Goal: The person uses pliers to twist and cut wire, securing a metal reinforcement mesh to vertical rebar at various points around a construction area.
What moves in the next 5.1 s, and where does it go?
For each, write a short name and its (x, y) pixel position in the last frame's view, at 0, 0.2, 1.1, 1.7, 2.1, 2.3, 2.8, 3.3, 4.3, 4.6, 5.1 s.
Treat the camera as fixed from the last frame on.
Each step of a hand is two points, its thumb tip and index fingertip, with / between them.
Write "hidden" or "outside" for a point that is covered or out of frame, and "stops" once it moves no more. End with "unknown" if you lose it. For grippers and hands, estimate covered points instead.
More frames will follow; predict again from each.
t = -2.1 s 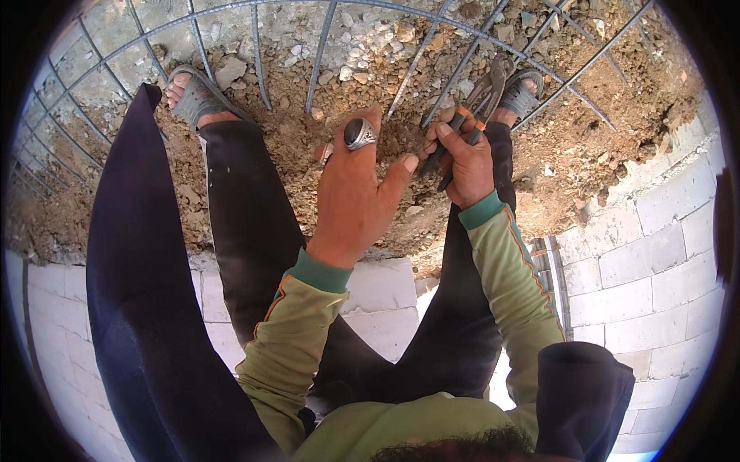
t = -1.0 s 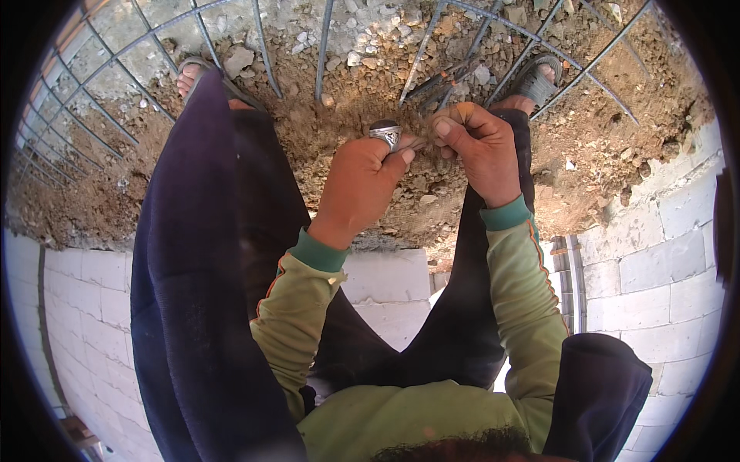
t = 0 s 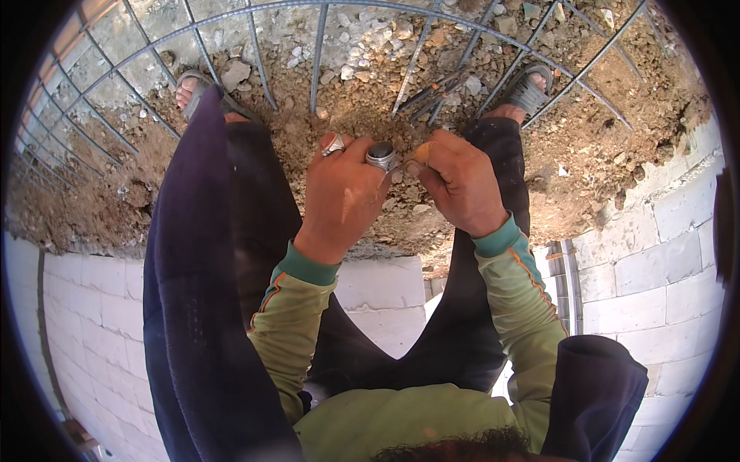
black pliers with orange bands: (432, 91) (432, 91) (432, 91) (432, 91) (432, 91) (432, 91) (432, 91) (432, 91) (432, 91) (432, 91) (453, 103)
short piece of thin tie wire: (402, 164) (410, 159) (402, 144) (402, 129) hidden hidden hidden hidden hidden hidden hidden
left hand: (386, 170)/(387, 162) (402, 174)/(401, 167) (394, 149)/(394, 142) (388, 135)/(395, 128) (396, 53)/(392, 45) (413, 15)/(413, 14) (421, 9)/(425, 12) (424, 19)/(425, 24) (436, 14)/(434, 21) (432, 18)/(431, 30) (434, 17)/(421, 31)
right hand: (418, 171)/(424, 163) (425, 164)/(424, 149) (417, 165)/(422, 159) (420, 140)/(430, 139) (474, 7)/(482, 10) (471, 3)/(472, 5) (462, 7)/(476, 11) (454, 9)/(463, 11) (447, 17)/(451, 12) (464, 64)/(481, 68) (458, 91)/(473, 99)

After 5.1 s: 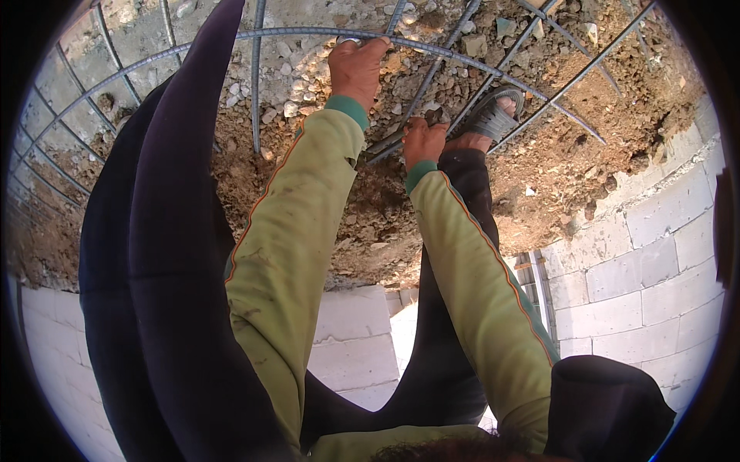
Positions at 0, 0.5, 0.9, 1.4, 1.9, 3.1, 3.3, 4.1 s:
black pliers with orange bands: (405, 134) (442, 86) (469, 38) (448, 29) (393, 51) (437, 64) (433, 76) (399, 36)
left hand: (381, 40)/(366, 58) (377, 41)/(371, 57) (385, 41)/(375, 62) (390, 40)/(385, 50) (385, 43)/(389, 52) (387, 39)/(388, 33) (384, 41)/(386, 34) (375, 40)/(378, 43)
right hand: (410, 117)/(429, 123) (442, 90)/(446, 77) (446, 36)/(445, 27) (431, 25)/(438, 16) (433, 60)/(442, 52) (415, 31)/(417, 29) (412, 29)/(415, 27) (407, 36)/(410, 29)

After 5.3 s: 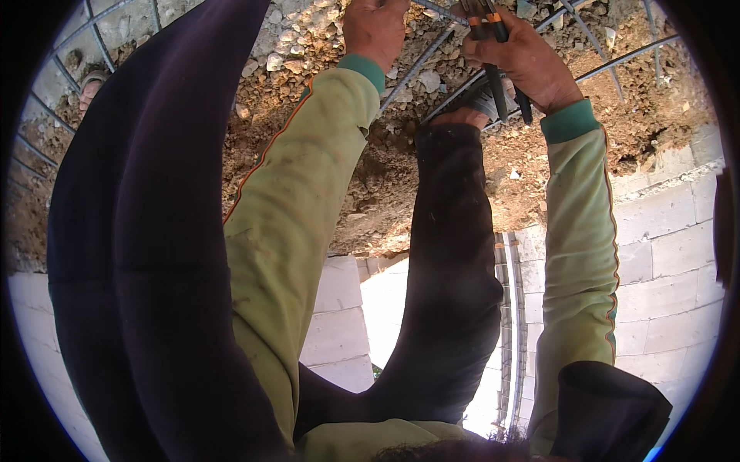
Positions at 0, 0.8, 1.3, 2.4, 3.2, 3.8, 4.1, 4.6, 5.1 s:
black pliers with orange bands: (491, 40) (493, 8) (482, 7) (487, 5) (488, 19) (447, 57) (411, 65) (409, 66) (433, 40)
left hand: (396, 1)/(392, 9) (413, 0)/(408, 10) (424, 3)/(417, 15) (392, 20)/(390, 29) (404, 68)/(372, 56) (306, 327)/(289, 245) (308, 258)/(282, 180) (303, 246)/(282, 172) (286, 240)/(261, 165)
right hand: (469, 45)/(462, 29) (517, 24)/outside (511, 9)/outside outside (506, 44)/(497, 22) (424, 68)/(420, 71) (396, 61)/(398, 64) (385, 58)/(389, 64) (415, 71)/(434, 57)

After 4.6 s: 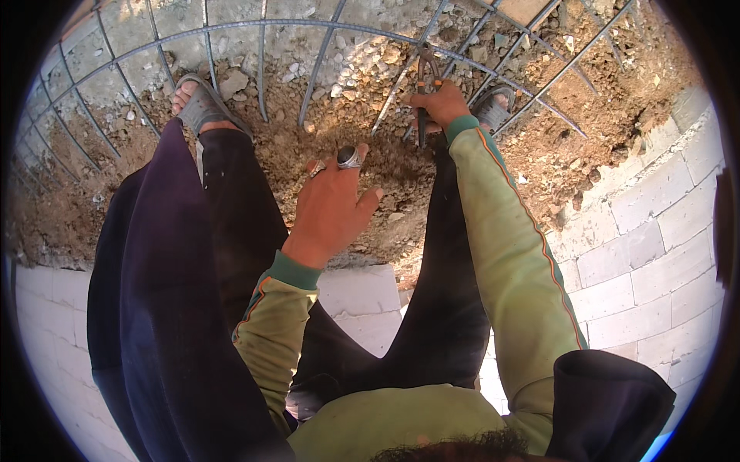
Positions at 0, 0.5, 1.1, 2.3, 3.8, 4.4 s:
black pliers with orange bands: (425, 90) (438, 72) (429, 87) (443, 75) outside (562, 228)
left hand: (373, 195)/(359, 149) (366, 184)/(348, 141) (381, 188)/(364, 142) (378, 174)/(360, 133) (369, 158)/(342, 127) (352, 154)/(328, 144)
right hand: (410, 85)/(412, 91) (430, 94)/(441, 83) (426, 71)/(406, 72) (425, 86)/(438, 86) outside (572, 219)/(567, 217)

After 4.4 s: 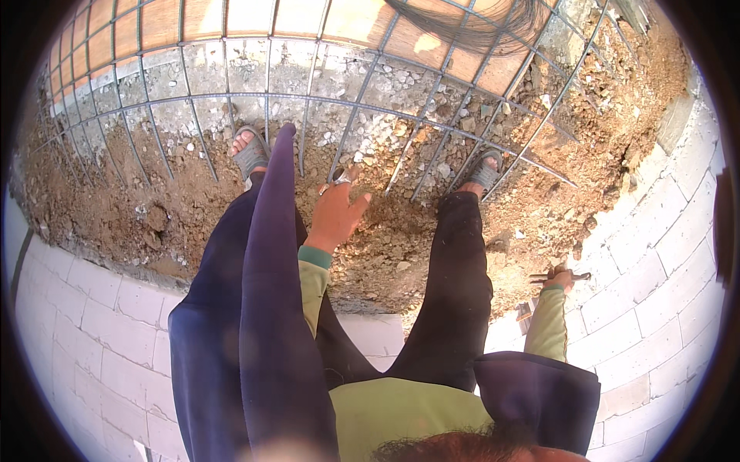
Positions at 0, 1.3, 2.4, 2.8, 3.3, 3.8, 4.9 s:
black pliers with orange bands: (560, 277) (451, 369) (606, 409) (611, 412) (595, 446) (598, 458) (609, 433)
left hand: (370, 200)/(354, 193) (366, 341)/(389, 317) (573, 424)/(551, 417) (553, 427)/(536, 416) (526, 420)/(533, 414) (568, 456)/(576, 448) (582, 427)/(589, 417)
right hand: (569, 267)/(564, 266) (456, 372)/(461, 359) (592, 417)/(597, 412) (613, 417)/(632, 402) (589, 457)/(591, 448) outside (607, 447)/(618, 443)

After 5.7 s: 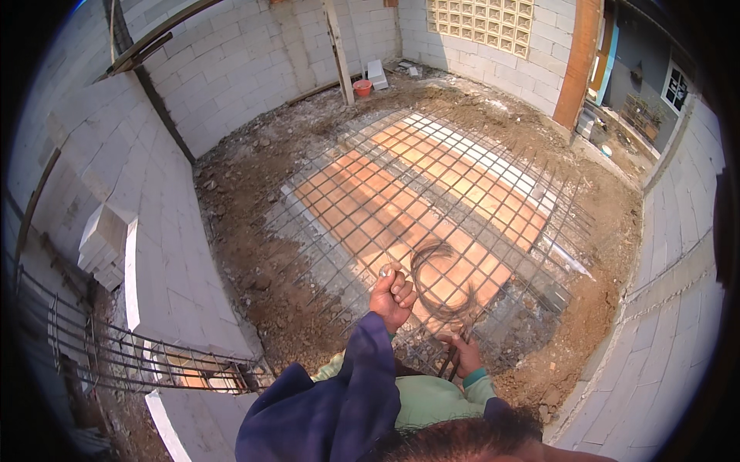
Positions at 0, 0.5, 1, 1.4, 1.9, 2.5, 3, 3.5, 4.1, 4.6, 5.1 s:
black pliers with orange bands: (456, 352) (466, 351) (458, 365) (451, 363) (455, 366) (475, 336) (475, 347) (493, 378) (409, 366) (406, 350) (485, 315)
left hand: (389, 270)/(395, 268) (337, 297)/(341, 293) (304, 297)/(307, 292) (305, 291)/(310, 287) (299, 288)/(303, 283) (388, 299)/(391, 298) (376, 322)/(379, 322) (349, 366)/(349, 366) (366, 348)/(368, 349) (363, 329)/(365, 332) (380, 335)/(378, 333)
right hand: (455, 336)/(456, 332) (476, 331)/(474, 326) (452, 350)/(445, 352) (444, 363)/(439, 362) (446, 363)/(444, 359) (462, 332)/(459, 328) (472, 331)/(471, 331) (484, 380)/(487, 382) (408, 371)/(412, 362) (406, 353)/(409, 351) (478, 312)/(478, 314)

